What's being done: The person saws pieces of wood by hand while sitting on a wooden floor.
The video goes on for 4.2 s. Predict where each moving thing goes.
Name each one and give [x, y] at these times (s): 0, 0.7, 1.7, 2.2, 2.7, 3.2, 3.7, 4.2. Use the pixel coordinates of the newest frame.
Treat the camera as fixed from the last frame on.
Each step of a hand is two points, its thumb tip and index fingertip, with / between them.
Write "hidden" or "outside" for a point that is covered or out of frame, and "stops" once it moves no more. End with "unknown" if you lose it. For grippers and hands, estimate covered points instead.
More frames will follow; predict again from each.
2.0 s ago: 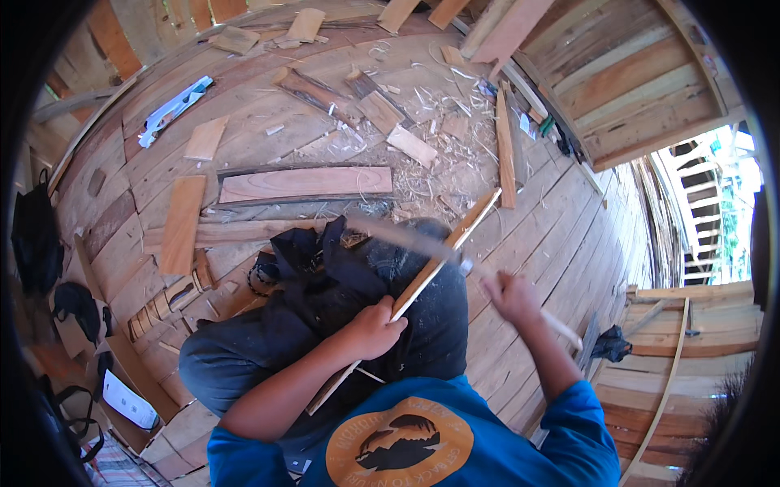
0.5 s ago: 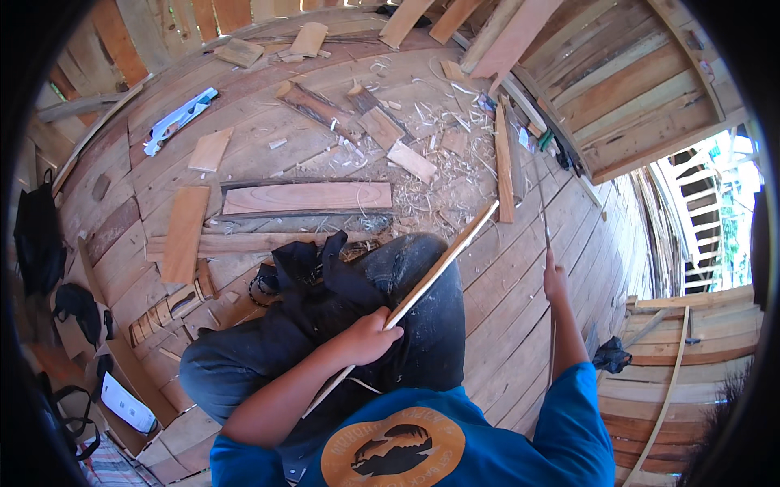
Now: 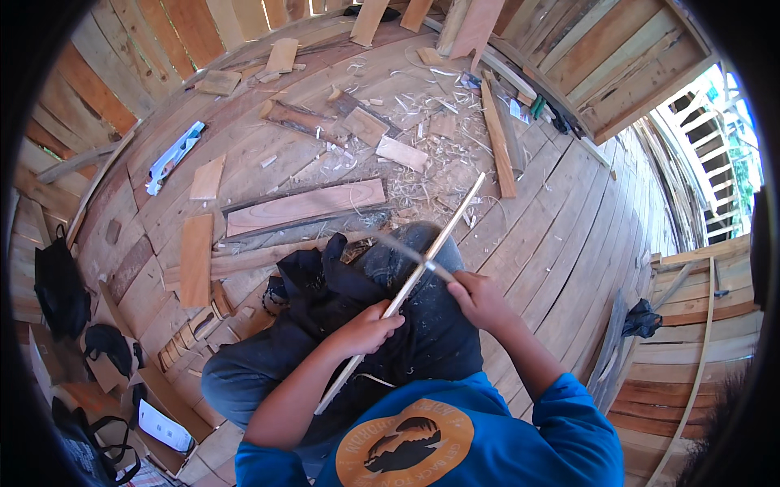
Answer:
hand saw with long wooden handle: [430, 265] [491, 239] [469, 235] [437, 248] [454, 238] [444, 232] [527, 218] [424, 243]
right hand: [452, 285]/[456, 281] [506, 258]/[521, 265] [489, 251]/[502, 259] [460, 265]/[482, 265] [475, 254]/[492, 256] [464, 245]/[486, 244] [537, 239]/[541, 256] [440, 261]/[447, 267]

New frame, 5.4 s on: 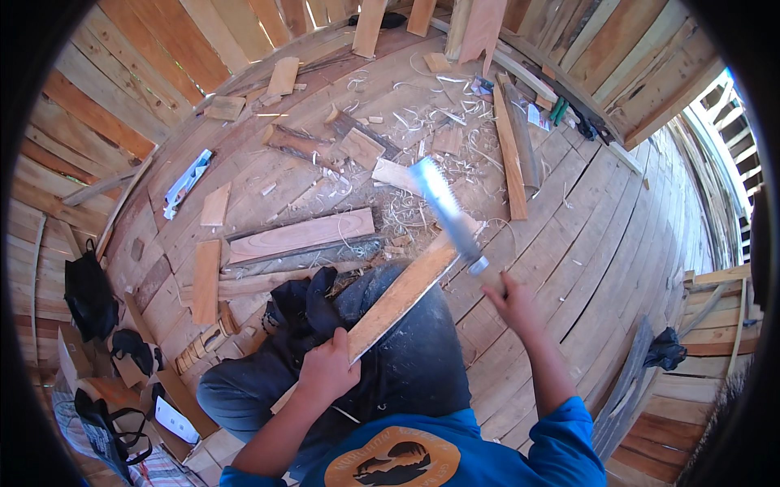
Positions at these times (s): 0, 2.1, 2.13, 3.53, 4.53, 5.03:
hand saw with long wooden handle: [478, 264] [412, 330] [412, 329] [431, 281] [454, 249] [436, 251]
left hand: [354, 360]/[341, 345] [379, 354]/[365, 344] [380, 355]/[365, 345] [365, 376]/[365, 363] [360, 382]/[357, 372] [363, 381]/[359, 371]
right hand: [480, 292]/[497, 289] [430, 338]/[454, 333] [430, 339]/[455, 335] [448, 287]/[474, 293] [455, 263]/[456, 285] [469, 251]/[491, 258]

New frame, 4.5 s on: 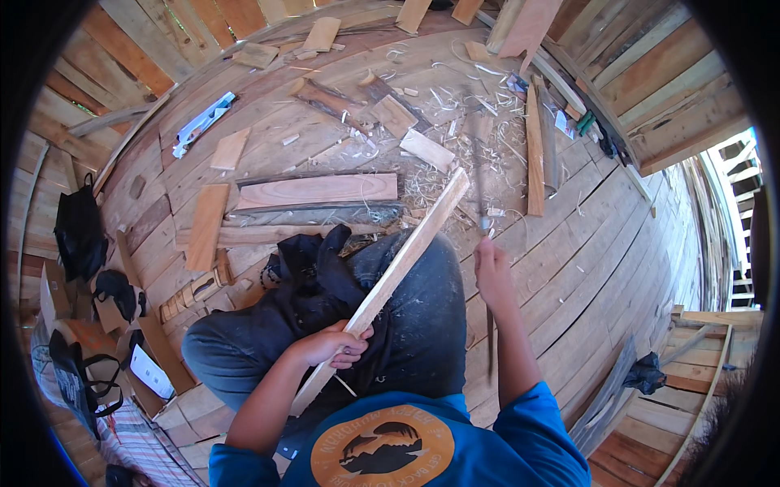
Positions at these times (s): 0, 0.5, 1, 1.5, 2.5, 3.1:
long narrow wooden slat: [383, 291] [380, 292] [379, 307] [384, 323] [359, 304] [359, 304]
hand saw with long wooden handle: [485, 224] [464, 224] [501, 250] [472, 305] [452, 333] [452, 333]
dark cloth garment: [317, 274] [317, 274] [317, 274] [317, 274] [287, 308] [295, 301]
left hand: [363, 350]/[360, 339] [364, 350]/[362, 338] [372, 353]/[358, 337] [374, 376]/[351, 352] [336, 355]/[343, 325] [333, 356]/[341, 326]
right hand: [476, 242]/[471, 265] [491, 231]/[508, 245] [500, 261]/[510, 273] [468, 286]/[481, 276] [347, 361]/[338, 350] [339, 349]/[332, 336]

